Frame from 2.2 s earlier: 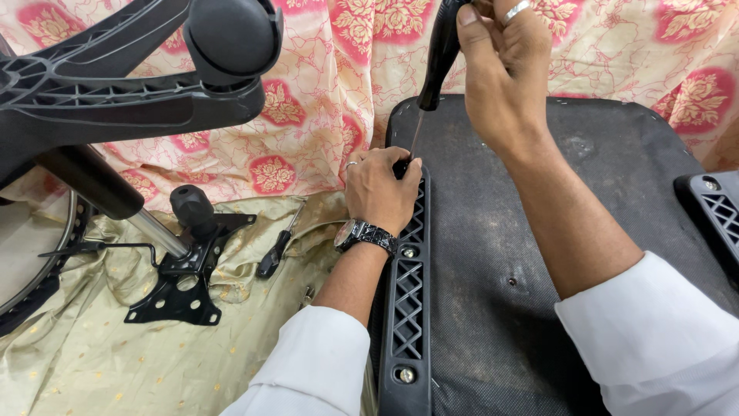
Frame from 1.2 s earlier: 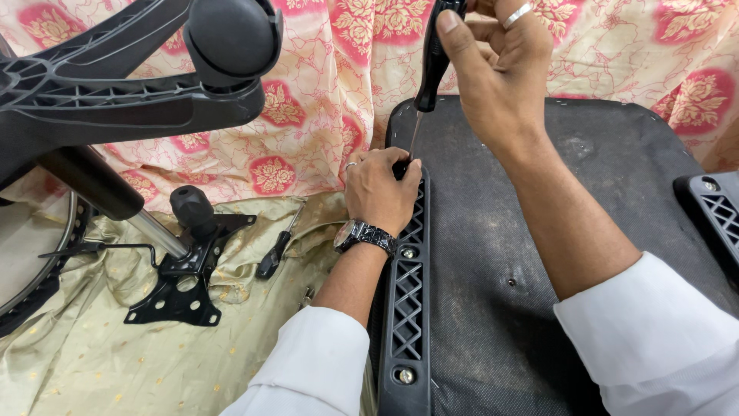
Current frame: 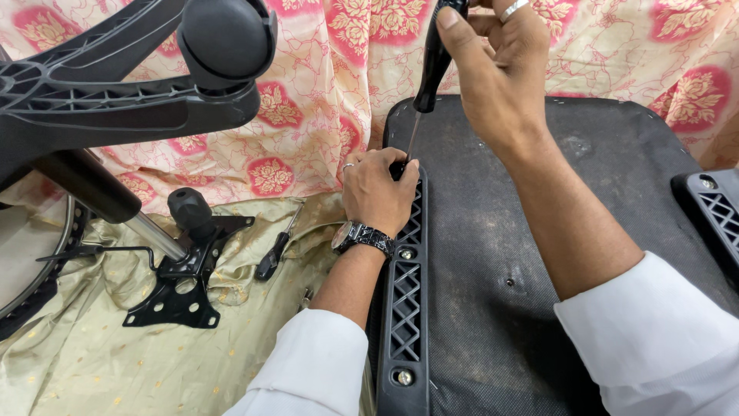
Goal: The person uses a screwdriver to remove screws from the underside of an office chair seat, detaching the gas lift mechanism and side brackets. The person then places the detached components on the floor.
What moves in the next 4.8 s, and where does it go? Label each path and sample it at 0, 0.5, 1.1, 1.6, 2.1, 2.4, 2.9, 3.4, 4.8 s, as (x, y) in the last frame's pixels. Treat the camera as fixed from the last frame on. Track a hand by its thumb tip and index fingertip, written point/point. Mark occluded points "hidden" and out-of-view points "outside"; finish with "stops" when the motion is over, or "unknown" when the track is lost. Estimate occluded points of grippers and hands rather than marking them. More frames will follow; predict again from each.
right hand: (445, 22)/(452, 11) (429, 21)/(443, 17) (441, 19)/(443, 3) (446, 23)/(448, 14) (442, 20)/(452, 18) (453, 22)/(451, 18) (453, 18)/(447, 15) stops

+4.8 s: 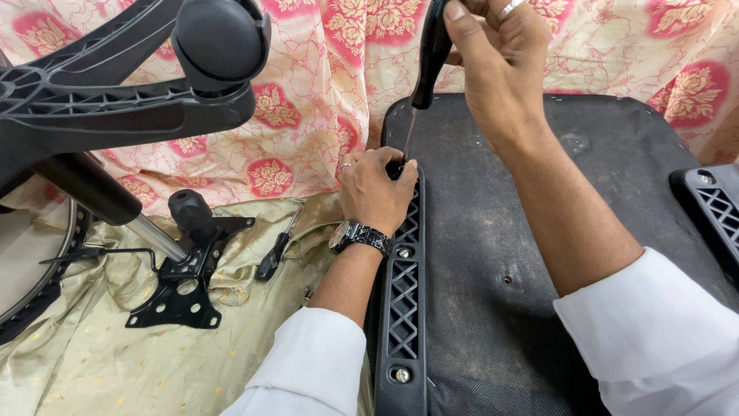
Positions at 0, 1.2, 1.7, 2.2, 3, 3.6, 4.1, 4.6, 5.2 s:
right hand: (447, 11)/(439, 3) (431, 32)/(430, 7) (447, 27)/(446, 3) (438, 30)/(445, 6) (438, 27)/(447, 3) (440, 25)/(438, 2) (431, 36)/outside (424, 36)/(434, 0) (432, 28)/(436, 3)

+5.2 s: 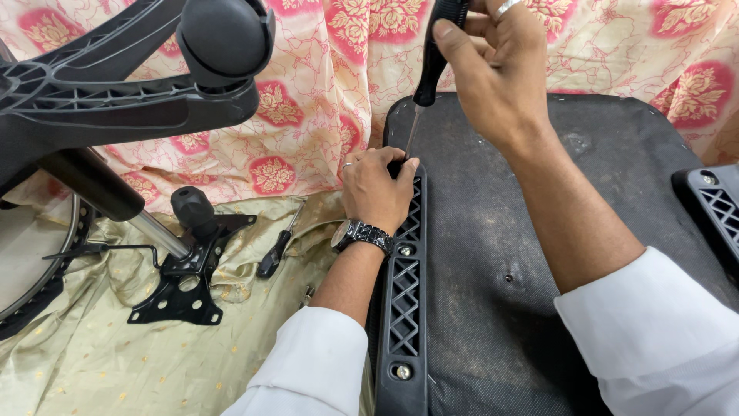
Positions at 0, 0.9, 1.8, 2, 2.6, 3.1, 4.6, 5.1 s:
large black-handled screwdriver: (433, 69) (430, 69) (429, 72) (434, 68) (439, 69) (475, 76) (453, 183) (450, 180)
small silver screw: hidden hidden hidden hidden hidden hidden (393, 160) (310, 175)
left hand: (415, 160)/(401, 157) (415, 159)/(400, 156) (417, 159)/(402, 157) (419, 160)/(402, 157) (416, 167)/(405, 158) (423, 162)/(407, 167) (403, 160)/(402, 146) (327, 169)/(326, 159)
right hand: (436, 27)/(439, 2) (433, 20)/(437, 4) (427, 35)/(436, 9) (437, 28)/(441, 5) (451, 20)/outside (494, 20)/outside (408, 154)/(395, 145) (392, 150)/(395, 142)

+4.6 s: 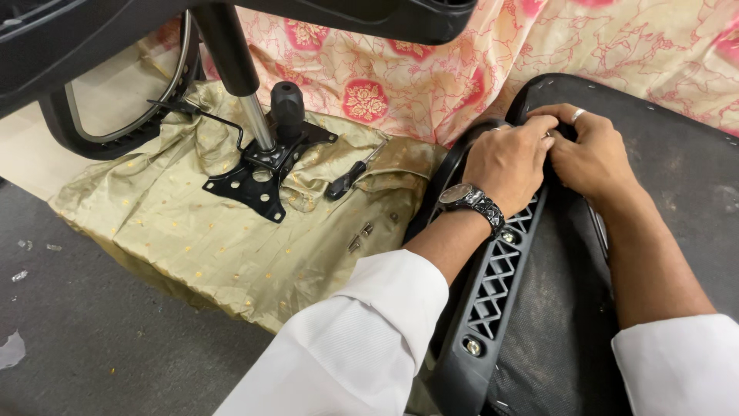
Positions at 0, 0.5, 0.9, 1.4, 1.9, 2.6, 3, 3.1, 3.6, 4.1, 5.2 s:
large black-handled screwdriver: (583, 185) (584, 180) (578, 180) (577, 185) (581, 191) (581, 184) (582, 194) (587, 201) (627, 239) (630, 232) (632, 183)
small silver screw: (548, 134) (449, 114) (394, 165) hidden hidden hidden hidden hidden (342, 225) stops
left hand: (549, 139)/(555, 123) (464, 114)/(465, 103) (399, 173)/(400, 163) (380, 201)/(377, 188) (368, 195)/(363, 190) (352, 222)/(352, 219) (356, 216)/(357, 217) (369, 202)/(365, 210) (474, 154)/(459, 161) (532, 195)/(512, 163) (516, 202)/(535, 174)
right hand: (549, 134)/(537, 119) (535, 122)/(537, 115) (532, 120)/(536, 113) (532, 117)/(535, 112) (538, 120)/(541, 114) (541, 117)/(547, 110) (545, 127)/(554, 112) (549, 136)/(560, 118) (616, 182)/(611, 151) (669, 183)/(652, 145) (670, 162)/(729, 129)

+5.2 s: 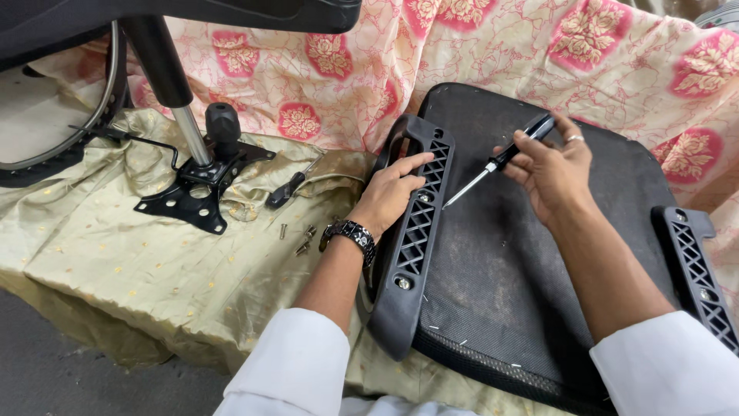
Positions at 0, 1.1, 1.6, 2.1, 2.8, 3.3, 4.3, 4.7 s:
large black-handled screwdriver: (503, 157) (498, 162) (477, 205) (456, 227) (478, 252) (471, 269) (460, 224) (460, 223)
left hand: (421, 178)/(433, 156) (437, 208)/(431, 162) (434, 205)/(426, 162) (400, 242)/(408, 206) (451, 321)/(416, 262) (451, 326)/(407, 241) unknown
right hand: (520, 135)/(553, 111) (503, 133)/(579, 66) (470, 180)/(543, 103) (451, 216)/(521, 140) (456, 223)/(533, 169) (442, 234)/(518, 194) (458, 185)/(529, 131) (459, 183)/(531, 126)

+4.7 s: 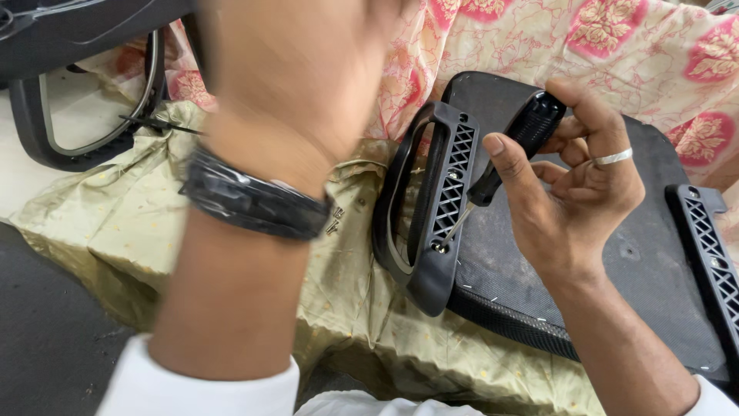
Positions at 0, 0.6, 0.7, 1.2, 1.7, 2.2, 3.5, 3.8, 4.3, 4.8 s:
large black-handled screwdriver: (497, 171) (500, 178) (501, 180) (479, 191) (483, 192) (480, 190) (514, 178) (512, 178) (505, 175) (505, 178)
left hand: (443, 4)/(427, 4) (467, 255)/(458, 235) (464, 250)/(459, 235) (459, 248)/(459, 232) (467, 266)/(453, 232) (459, 269)/(450, 230) (461, 256)/(449, 229) (464, 251)/(452, 229) (468, 229)/(466, 214) (473, 225)/(460, 224)
right hand: (495, 137)/(555, 85) (501, 150)/(562, 102) (505, 151)/(563, 103) (487, 178)/(518, 114) (496, 164)/(532, 108) (490, 153)/(517, 110) (557, 139)/(581, 96) (547, 128)/(569, 98) (547, 142)/(567, 95) (512, 151)/(558, 98)

